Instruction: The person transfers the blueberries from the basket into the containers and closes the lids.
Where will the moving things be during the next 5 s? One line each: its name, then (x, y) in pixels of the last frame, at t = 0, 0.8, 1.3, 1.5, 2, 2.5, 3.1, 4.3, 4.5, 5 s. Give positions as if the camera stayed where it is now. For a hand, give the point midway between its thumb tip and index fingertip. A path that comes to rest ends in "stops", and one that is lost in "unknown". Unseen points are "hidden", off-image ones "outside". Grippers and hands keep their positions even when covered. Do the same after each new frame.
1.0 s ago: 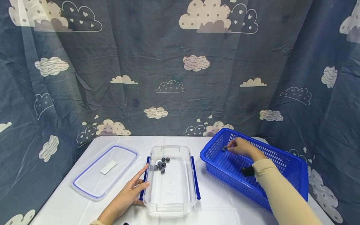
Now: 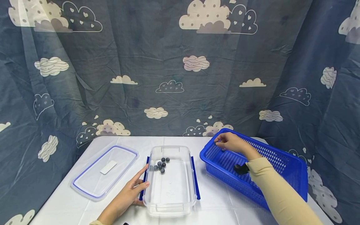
blueberry: (215, 143) (200, 142) (187, 144) (183, 146) (174, 151) (169, 154) (167, 163) stops
right hand: (220, 144) (205, 143) (193, 144) (188, 146) (179, 151) (174, 154) (175, 154) (190, 142) (194, 141) (206, 136)

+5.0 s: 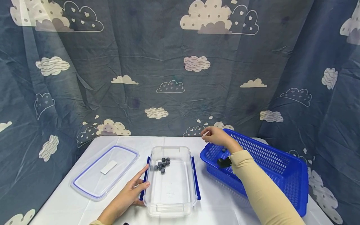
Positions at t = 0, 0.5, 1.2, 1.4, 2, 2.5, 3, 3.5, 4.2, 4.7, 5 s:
blueberry: (223, 150) (223, 150) (223, 150) (223, 150) (223, 149) (223, 150) (221, 151) (220, 153) (219, 146) (212, 142) (205, 141)
right hand: (206, 137) (223, 137) (229, 149) (228, 150) (228, 150) (227, 151) (226, 153) (226, 155) (224, 147) (218, 142) (211, 141)

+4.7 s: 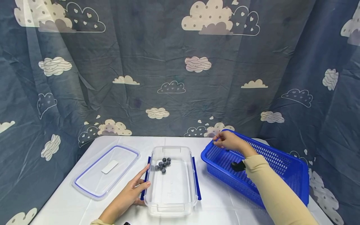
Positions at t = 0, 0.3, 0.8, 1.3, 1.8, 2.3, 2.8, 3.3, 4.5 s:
blueberry: (213, 142) (206, 141) (192, 144) (180, 148) (173, 152) (179, 164) (186, 177) stops
right hand: (218, 143) (212, 141) (197, 144) (185, 148) (178, 153) (176, 156) (178, 154) (181, 151) (210, 137)

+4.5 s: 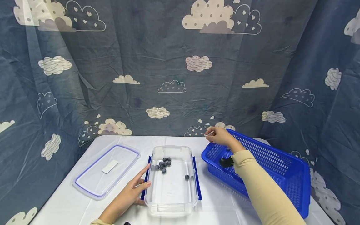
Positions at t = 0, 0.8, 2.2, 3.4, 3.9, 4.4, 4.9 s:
blueberry: (228, 149) (228, 149) (224, 153) (220, 153) (218, 147) (211, 142) (198, 141)
right hand: (211, 136) (232, 145) (232, 154) (225, 152) (222, 146) (216, 143) (203, 143)

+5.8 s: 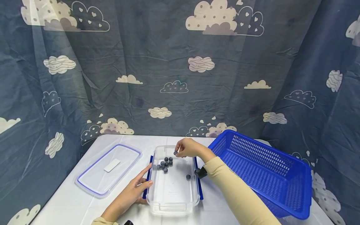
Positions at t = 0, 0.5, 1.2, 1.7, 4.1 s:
blueberry: (175, 153) (175, 166) stops
left hand: (157, 171) (157, 171) (149, 166) (120, 154) (84, 169)
right hand: (182, 154) (181, 155) (174, 153) (145, 161) unknown

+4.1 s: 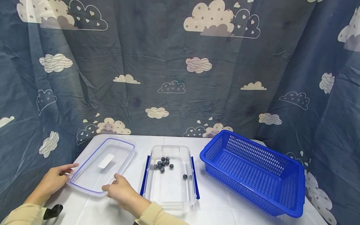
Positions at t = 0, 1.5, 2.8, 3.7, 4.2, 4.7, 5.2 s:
clear plastic lid with blue seal: (103, 166) (157, 137) (184, 126) (177, 140) (175, 146) (172, 155) (171, 164)
left hand: (80, 169) (137, 148) (161, 131) (157, 137) (156, 140) (157, 149) (158, 161)

